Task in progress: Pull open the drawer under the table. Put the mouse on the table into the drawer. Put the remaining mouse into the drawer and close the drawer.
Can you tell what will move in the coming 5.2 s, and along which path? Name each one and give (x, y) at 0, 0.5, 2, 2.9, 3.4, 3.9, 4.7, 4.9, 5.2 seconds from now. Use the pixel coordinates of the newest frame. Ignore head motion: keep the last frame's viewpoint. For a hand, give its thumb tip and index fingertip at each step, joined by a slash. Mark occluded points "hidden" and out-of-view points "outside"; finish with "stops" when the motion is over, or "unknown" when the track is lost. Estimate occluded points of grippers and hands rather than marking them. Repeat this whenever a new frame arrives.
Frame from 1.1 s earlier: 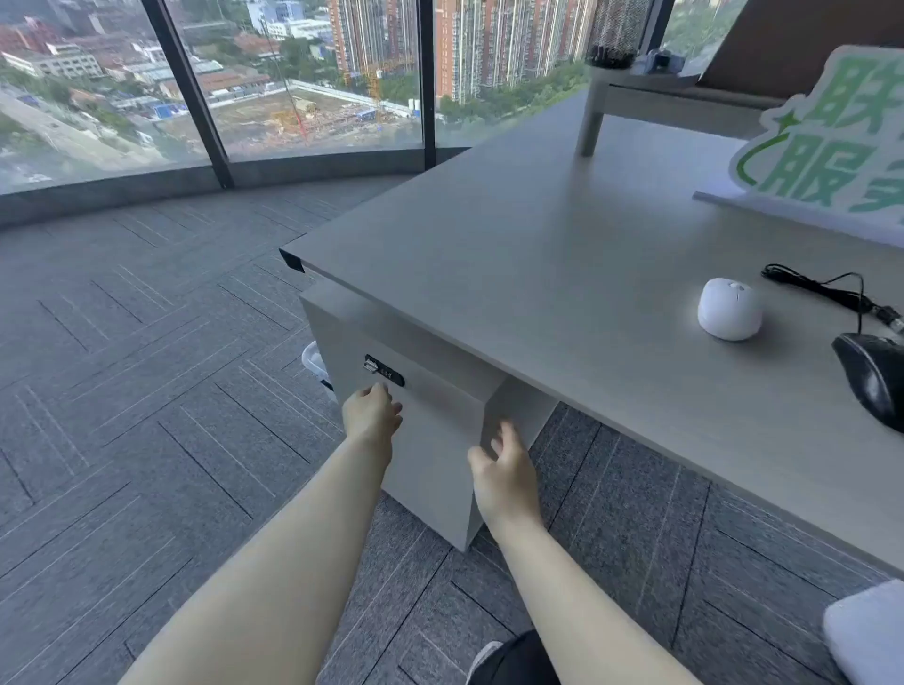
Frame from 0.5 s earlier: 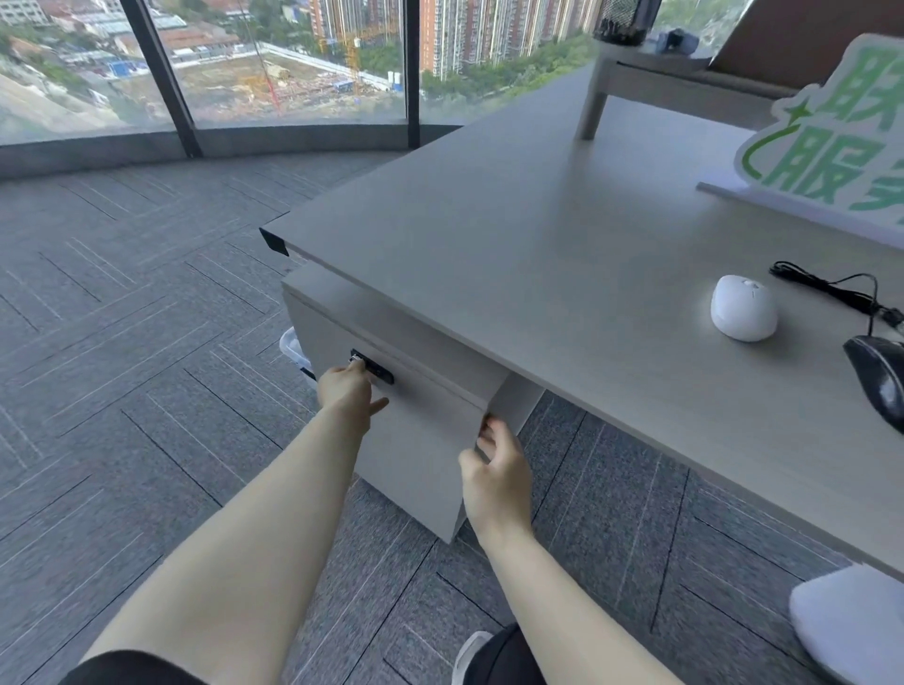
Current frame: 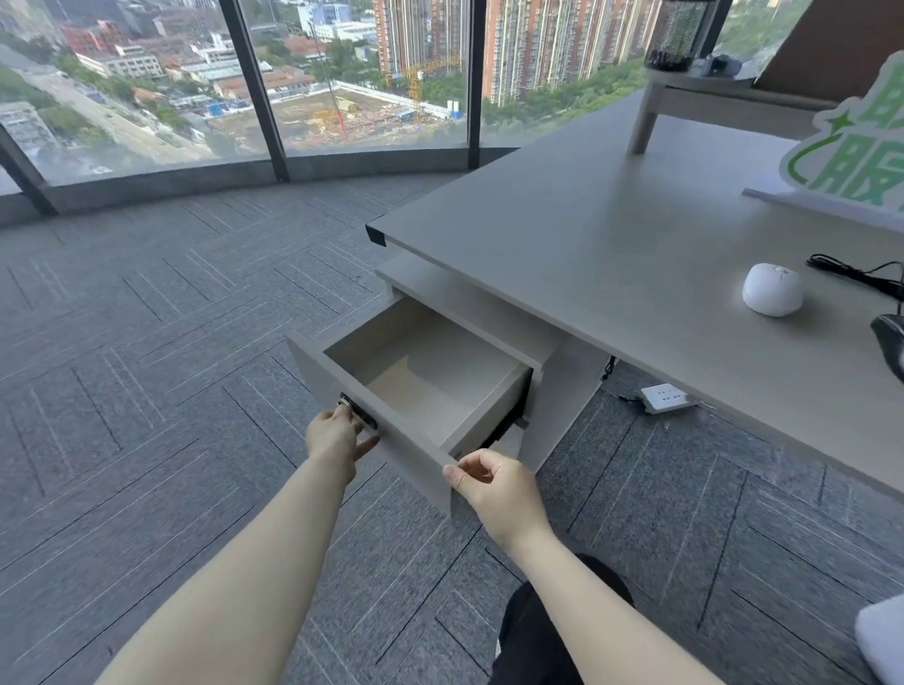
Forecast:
gray desk drawer: (412, 391) (358, 442) (364, 430) stops
rounded white wireless mouse: (773, 290) (773, 290) (779, 269) (337, 323) (383, 392) hidden hidden hidden hidden
black wired mouse: (891, 343) hidden (884, 319) (437, 297) (431, 394) (431, 427) (434, 418) stops
left hand: (350, 410)/(356, 409) (248, 487)/(262, 487) (791, 290)/(773, 250) (353, 338)/(329, 311) (391, 400)/(378, 388) (388, 358)/(380, 353) outside outside outside
right hand: (444, 465)/(454, 479) (327, 601)/(360, 597) (889, 328)/(896, 294) (430, 307)/(427, 256) (423, 405)/(420, 376) (438, 379)/(435, 350) outside outside outside

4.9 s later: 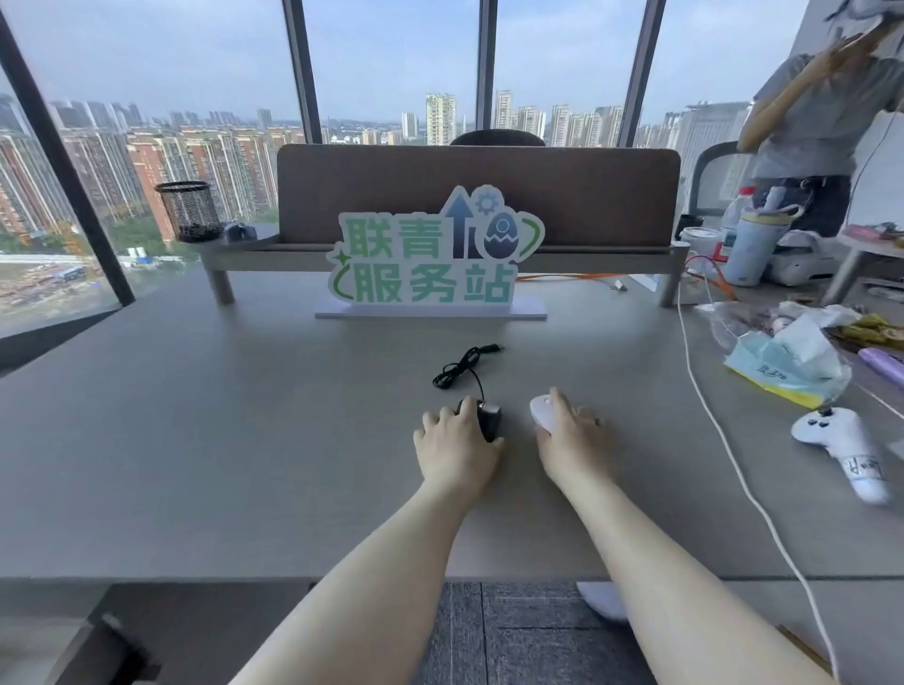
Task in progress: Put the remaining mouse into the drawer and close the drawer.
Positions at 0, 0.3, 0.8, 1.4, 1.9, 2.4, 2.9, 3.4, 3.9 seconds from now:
gray desk drawer: (49, 657) (49, 657) (49, 657) (49, 657) (49, 657) (49, 657) outside outside outside
black wired mouse: (482, 421) (432, 384) outside outside outside outside outside outside hidden
flat white wireless mouse: (548, 415) (506, 394) (83, 447) outside outside outside stops
left hand: (500, 437)/(474, 409) (447, 399)/(426, 363) outside outside outside outside outside outside outside
right hand: (545, 426)/(559, 389) (502, 406)/(516, 363) (92, 455)/(126, 374) outside outside outside outside outside outside/(130, 614)

